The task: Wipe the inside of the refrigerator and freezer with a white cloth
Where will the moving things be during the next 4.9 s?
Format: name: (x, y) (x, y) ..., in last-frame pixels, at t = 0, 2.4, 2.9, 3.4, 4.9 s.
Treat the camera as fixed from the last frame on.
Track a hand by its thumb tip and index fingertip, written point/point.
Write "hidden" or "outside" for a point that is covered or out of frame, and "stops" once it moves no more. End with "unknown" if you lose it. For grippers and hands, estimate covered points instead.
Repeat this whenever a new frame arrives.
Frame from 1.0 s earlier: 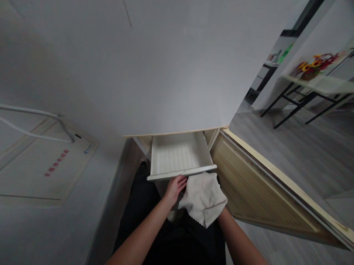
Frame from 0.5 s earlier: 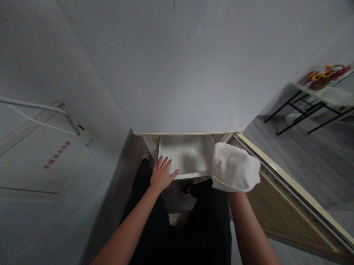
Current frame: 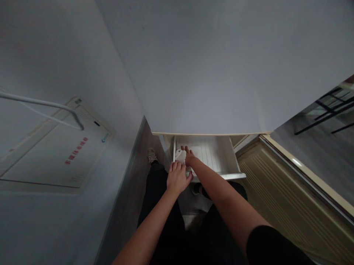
white cloth: (181, 157) (193, 157) hidden hidden hidden
left hand: (190, 172)/(186, 168) (187, 171)/(185, 159) (187, 171)/(185, 159) (188, 171)/(187, 167) (186, 180)/(190, 171)
right hand: (182, 165)/(178, 154) (180, 168)/(182, 157) (189, 178)/(190, 179) (221, 174)/(222, 176) unknown

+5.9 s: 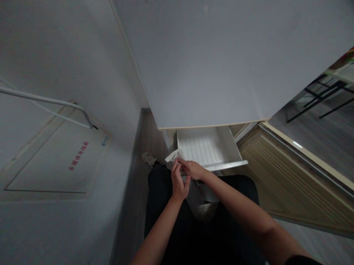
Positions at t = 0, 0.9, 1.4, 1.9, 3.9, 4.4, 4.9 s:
white cloth: (174, 156) (233, 151) (222, 133) (229, 143) hidden (238, 149) (235, 147)
left hand: (188, 177)/(180, 165) (196, 170)/(195, 168) (199, 169)/(196, 166) (198, 168)/(195, 166) (199, 172)/(193, 167) stops
right hand: (182, 169)/(176, 160) (231, 159)/(229, 154) (223, 139)/(218, 134) (225, 153)/(224, 153) (236, 155)/(230, 158) (237, 149)/(232, 149) (234, 150)/(229, 147)

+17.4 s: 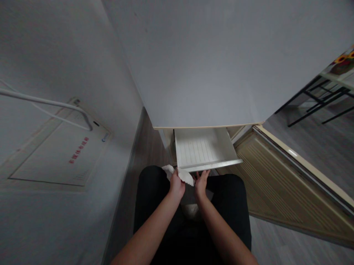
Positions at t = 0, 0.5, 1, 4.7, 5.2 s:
white cloth: (180, 175) (174, 165) (177, 179) hidden hidden
white plastic freezer drawer: (205, 149) (202, 143) (199, 135) stops
white plastic freezer drawer: hidden (192, 149) (192, 149) (199, 159) (199, 156)
left hand: (179, 166)/(182, 167) (173, 161)/(176, 160) (179, 178)/(181, 176) (194, 174)/(198, 175) (195, 174)/(191, 168)

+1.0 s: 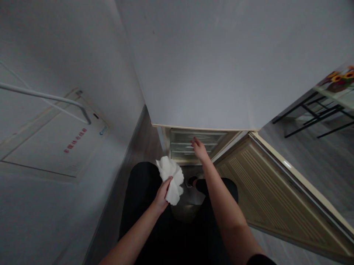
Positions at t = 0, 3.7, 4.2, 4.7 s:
white cloth: (171, 178) hidden hidden (180, 154)
white plastic freezer drawer: (189, 149) (195, 161) (195, 158) (198, 157)
left hand: (173, 177)/(175, 176) (189, 176)/(192, 177) (190, 176)/(186, 169) (185, 180)/(185, 172)

